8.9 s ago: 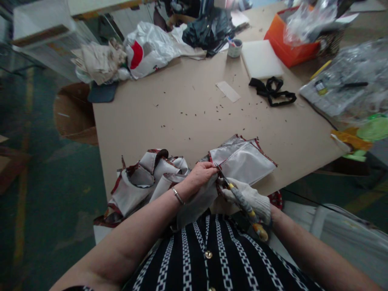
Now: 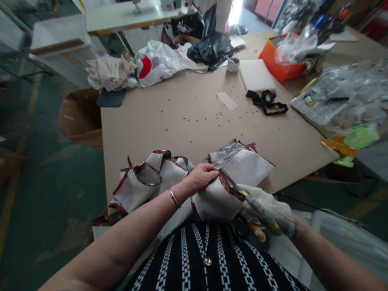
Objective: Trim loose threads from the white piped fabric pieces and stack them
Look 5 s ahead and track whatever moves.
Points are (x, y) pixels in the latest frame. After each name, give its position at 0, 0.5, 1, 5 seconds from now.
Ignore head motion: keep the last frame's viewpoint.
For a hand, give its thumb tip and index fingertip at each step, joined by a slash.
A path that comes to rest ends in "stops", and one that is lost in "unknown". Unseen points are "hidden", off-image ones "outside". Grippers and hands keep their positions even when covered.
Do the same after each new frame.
left hand: (220, 174)/(218, 178) (219, 174)/(218, 177) (219, 173)/(217, 176) (201, 172)/(201, 178)

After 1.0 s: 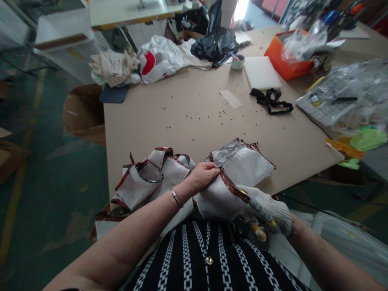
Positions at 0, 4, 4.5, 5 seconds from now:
yellow-handled scissors: (255, 205) hidden hidden (235, 196)
white piped fabric piece: hidden (188, 201) (198, 193) (198, 195)
left hand: (221, 172)/(219, 175) (203, 171)/(203, 176) (215, 170)/(212, 173) (215, 172)/(214, 176)

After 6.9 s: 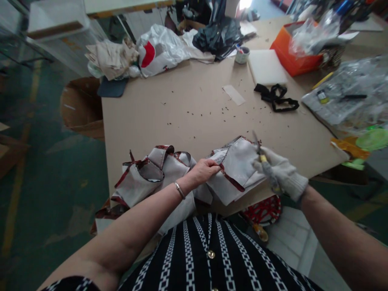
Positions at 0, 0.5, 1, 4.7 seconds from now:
yellow-handled scissors: (265, 162) (251, 197) (244, 196) (244, 202)
white piped fabric piece: (203, 192) (217, 191) (215, 191) hidden
right hand: (253, 163)/(254, 150) (238, 199)/(236, 198) (228, 192)/(233, 195) (229, 204)/(230, 202)

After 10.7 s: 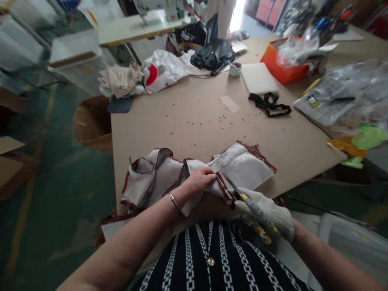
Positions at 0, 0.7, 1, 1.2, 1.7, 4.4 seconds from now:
yellow-handled scissors: hidden (242, 201) (241, 204) (240, 205) (252, 192) (236, 200)
white piped fabric piece: (205, 184) (204, 183) (205, 183) (205, 183) (215, 197) (241, 165)
left hand: (216, 177)/(215, 181) (218, 177)/(217, 181) (218, 177)/(218, 182) (218, 178)/(217, 183) (225, 182)/(227, 188) (216, 177)/(216, 179)

